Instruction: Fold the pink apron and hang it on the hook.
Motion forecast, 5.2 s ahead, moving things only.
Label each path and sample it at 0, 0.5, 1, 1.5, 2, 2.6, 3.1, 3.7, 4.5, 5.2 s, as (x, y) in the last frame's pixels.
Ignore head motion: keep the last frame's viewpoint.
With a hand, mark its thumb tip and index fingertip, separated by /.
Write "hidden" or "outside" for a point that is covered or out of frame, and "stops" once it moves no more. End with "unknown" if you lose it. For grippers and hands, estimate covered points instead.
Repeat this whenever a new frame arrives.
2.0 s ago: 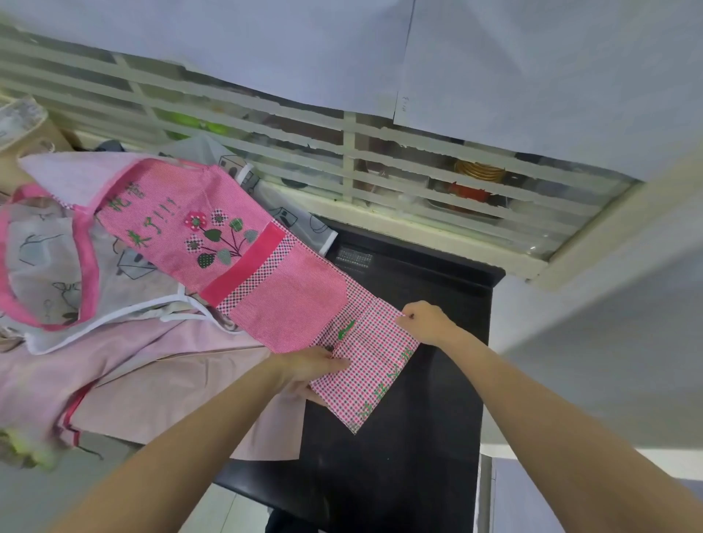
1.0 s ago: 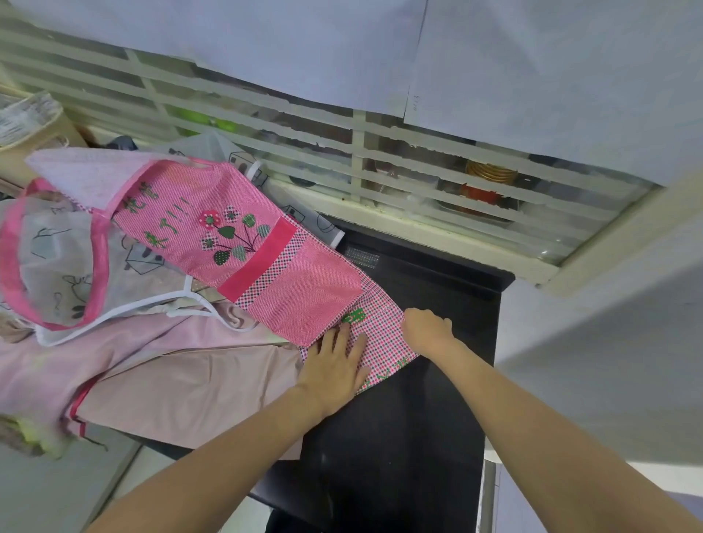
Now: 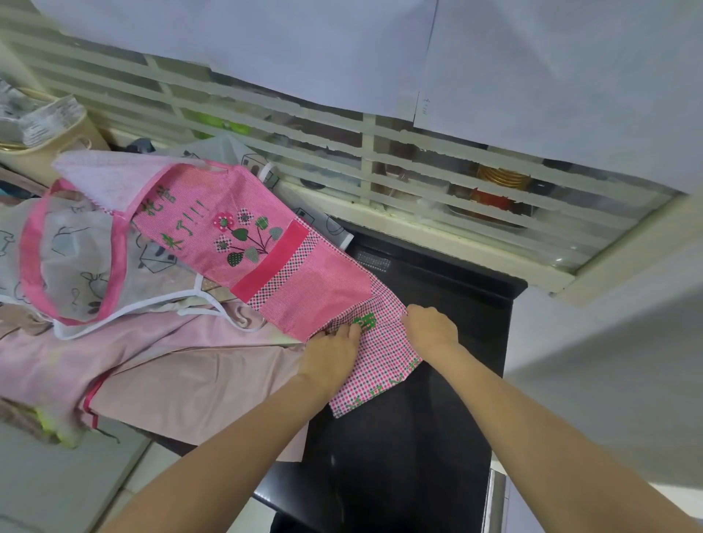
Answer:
pink apron: (277, 265) (279, 268) (281, 267) (279, 267) (288, 278) (292, 286) (291, 288) (290, 287) (293, 289) (278, 271)
left hand: (348, 335)/(355, 323) (385, 392)/(376, 337) (361, 399)/(363, 336) (353, 380)/(355, 337) (353, 354)/(354, 352) (340, 361)/(337, 366) (326, 401)/(314, 404) (338, 339)/(336, 349) (369, 377)/(353, 350) (310, 379)/(332, 358)
right hand: (409, 320)/(409, 327) (397, 311)/(397, 289) (425, 357)/(383, 317) (400, 332)/(388, 322) (409, 317)/(408, 314) (388, 322)/(393, 321) (398, 319)/(398, 319) (398, 324)/(397, 312) (383, 355)/(360, 322) (376, 330)/(369, 344)

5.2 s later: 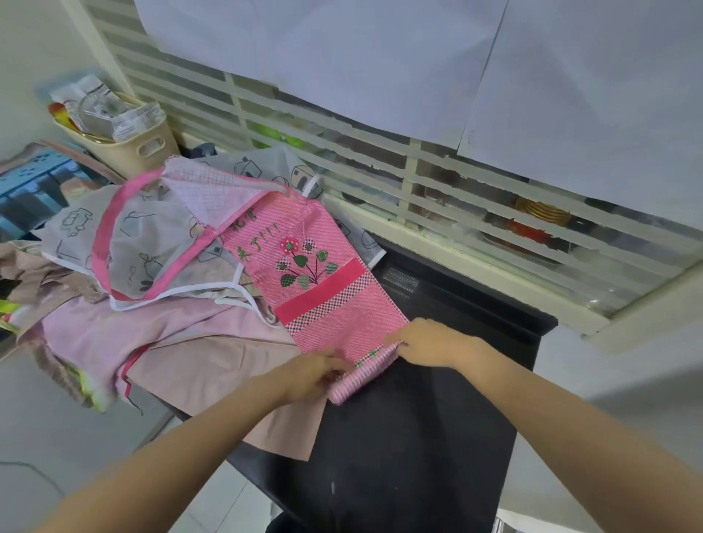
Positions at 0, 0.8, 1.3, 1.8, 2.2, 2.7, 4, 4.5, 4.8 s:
pink apron: (311, 275) (316, 296) (308, 295) (306, 294) (301, 297) (297, 286) (318, 293) stops
left hand: (326, 383)/(350, 366) (304, 372)/(301, 364) (268, 380)/(263, 361) (296, 341)/(293, 313) (299, 407)/(299, 346) (282, 390)/(286, 349) (271, 303)/(264, 316) (307, 338)/(310, 316) (308, 362)/(314, 316)
right hand: (397, 344)/(388, 357) (378, 346)/(378, 352) (343, 352)/(347, 364) (347, 352)/(353, 366) (336, 414)/(323, 343) (338, 363)/(334, 360) (358, 318)/(363, 339) (362, 317)/(364, 339) (307, 367)/(320, 320)

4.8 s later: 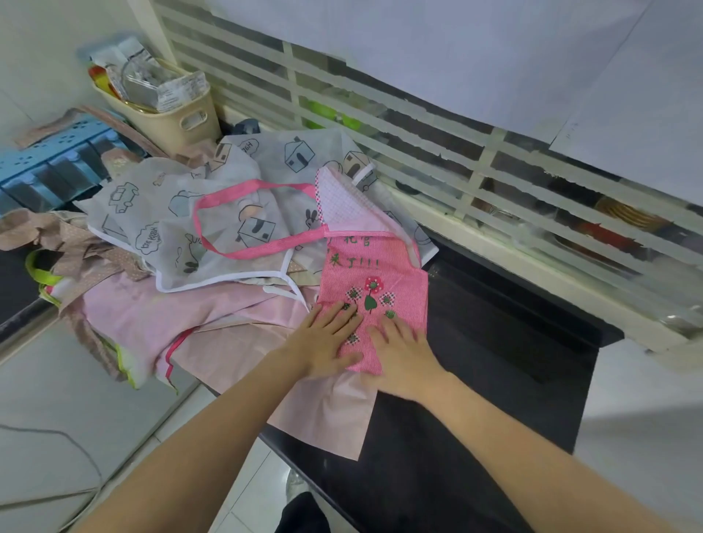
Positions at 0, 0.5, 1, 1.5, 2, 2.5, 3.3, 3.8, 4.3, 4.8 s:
pink apron: (373, 286) (375, 295) (374, 335) (377, 347) (372, 350) (377, 337) (386, 342) (380, 336) (376, 327) (373, 321)
left hand: (366, 360)/(363, 310) (343, 315)/(336, 316) (321, 326)/(311, 346) (368, 371)/(360, 341) (318, 329)/(320, 310) (332, 267)/(330, 245) (349, 253)/(339, 266) (349, 250)/(348, 244) (366, 259)/(367, 248) (318, 261)/(320, 270)
right hand: (358, 363)/(370, 315) (397, 346)/(398, 331) (396, 355)/(407, 356) (417, 345)/(430, 369) (375, 344)/(358, 323) (386, 269)/(379, 262) (420, 260)/(418, 254) (374, 259)/(367, 264) (388, 214)/(379, 206) (428, 235)/(443, 218)

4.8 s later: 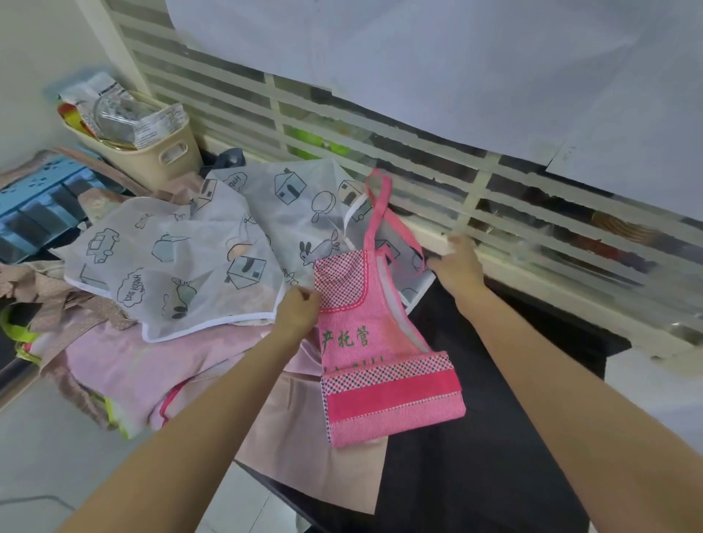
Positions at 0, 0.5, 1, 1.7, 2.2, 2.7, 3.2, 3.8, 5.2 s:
pink apron: (379, 352) (379, 361) (386, 360) (384, 364) (385, 366) (386, 360) stops
left hand: (316, 294)/(319, 303) (331, 342)/(349, 343) (339, 341)/(345, 359) (339, 347)/(338, 356) (342, 330)/(340, 338) (339, 276)/(330, 281) (358, 263)/(356, 256) (350, 238)/(351, 250) (356, 447)/(364, 366)
right hand: (428, 260)/(440, 240) (403, 350)/(415, 360) (413, 349)/(418, 352) (412, 348)/(419, 355) (405, 334)/(417, 330) (402, 296)/(407, 302) (404, 302)/(406, 304) (410, 304)/(412, 304) (440, 432)/(408, 371)

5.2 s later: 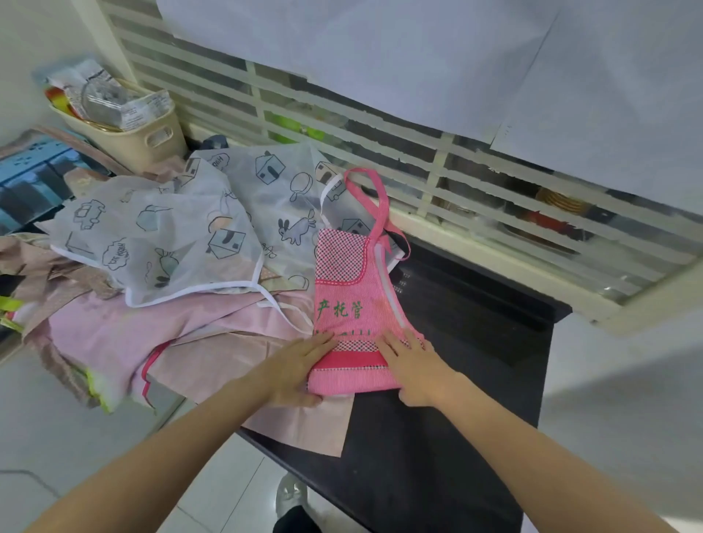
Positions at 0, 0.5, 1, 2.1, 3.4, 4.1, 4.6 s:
pink apron: (357, 322) (370, 323) (372, 351) (392, 360) (401, 361) (369, 233) (368, 250)
left hand: (327, 400)/(336, 330) (325, 313)/(325, 318) (318, 326)/(312, 344) (369, 325)/(364, 329) (387, 345)/(398, 333) (358, 233)/(359, 222) (350, 245)/(372, 235)
right hand: (404, 388)/(377, 335) (404, 339)/(403, 336) (426, 327)/(437, 330) (394, 360)/(416, 359) (372, 243)/(385, 225) (415, 281)/(413, 268) (427, 271)/(445, 281)

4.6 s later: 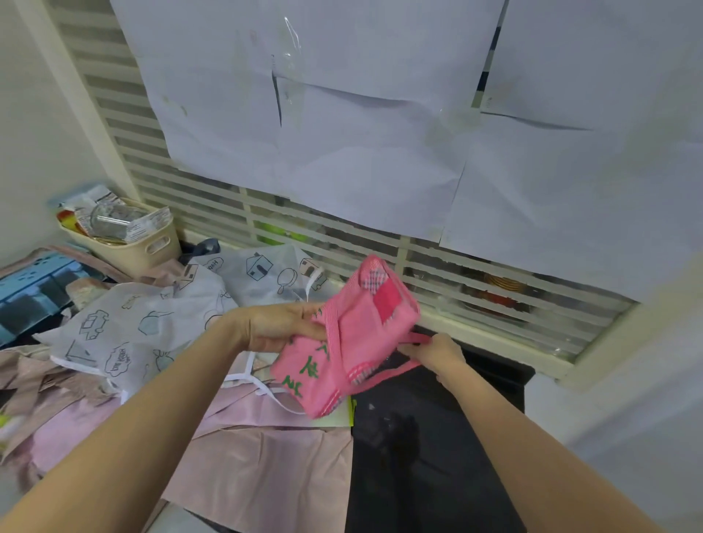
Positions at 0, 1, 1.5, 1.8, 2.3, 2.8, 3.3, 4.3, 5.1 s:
pink apron: (349, 339) (340, 345) (362, 368) (362, 359) (375, 359) (376, 326) (395, 110) outside outside
left hand: (335, 344)/(351, 330) (333, 337)/(337, 332) (356, 357)/(361, 360) (374, 331)/(366, 339) (374, 343)/(370, 345) (377, 301)/(385, 293) (373, 103)/(368, 91) unknown
right hand: (402, 349)/(419, 356) (362, 309)/(357, 298) (345, 310)/(362, 318) (338, 275)/(349, 305) (353, 278)/(358, 298) (360, 256)/(374, 263) outside/(403, 11) unknown

